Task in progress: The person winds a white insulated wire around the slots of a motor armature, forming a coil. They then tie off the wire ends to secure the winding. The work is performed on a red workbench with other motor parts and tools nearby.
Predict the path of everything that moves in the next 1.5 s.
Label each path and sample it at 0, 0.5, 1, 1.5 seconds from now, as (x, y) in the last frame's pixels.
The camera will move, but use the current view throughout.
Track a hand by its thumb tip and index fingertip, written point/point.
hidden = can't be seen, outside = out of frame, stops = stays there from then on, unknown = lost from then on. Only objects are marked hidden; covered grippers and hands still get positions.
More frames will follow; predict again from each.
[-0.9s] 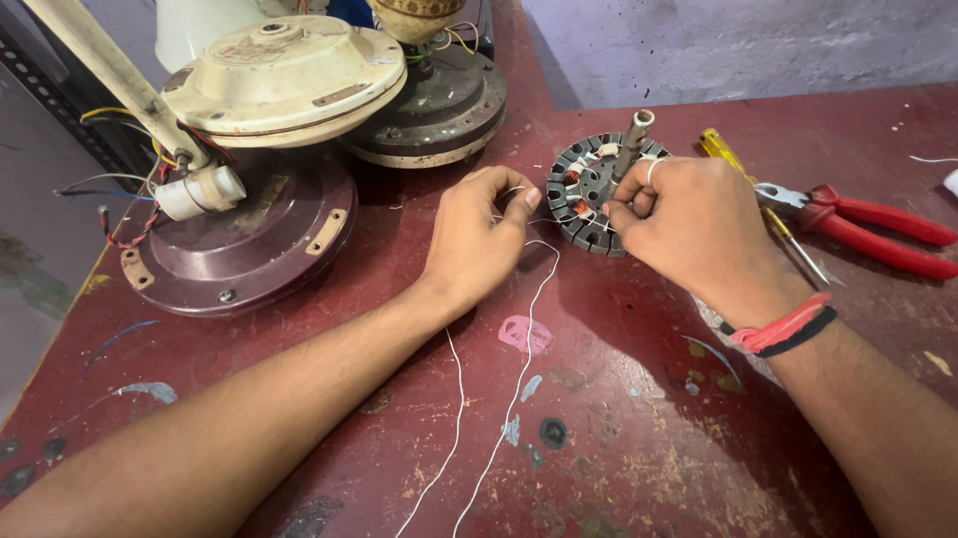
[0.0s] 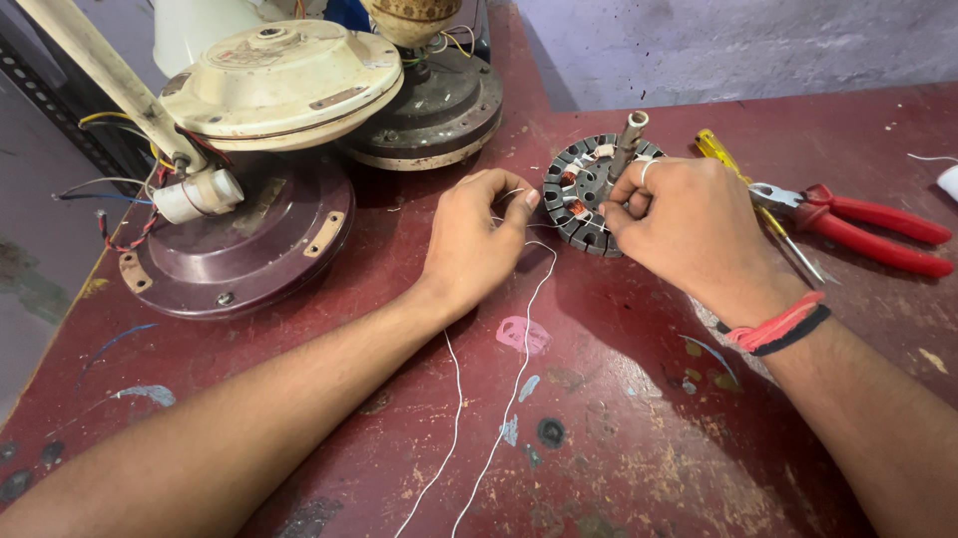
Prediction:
left hand: (528, 195)/(522, 198) (534, 204)/(530, 202) (544, 219)/(541, 209) (540, 209)/(528, 218)
right hand: (609, 210)/(619, 203) (611, 210)/(616, 199) (602, 216)/(601, 208) (661, 178)/(652, 181)

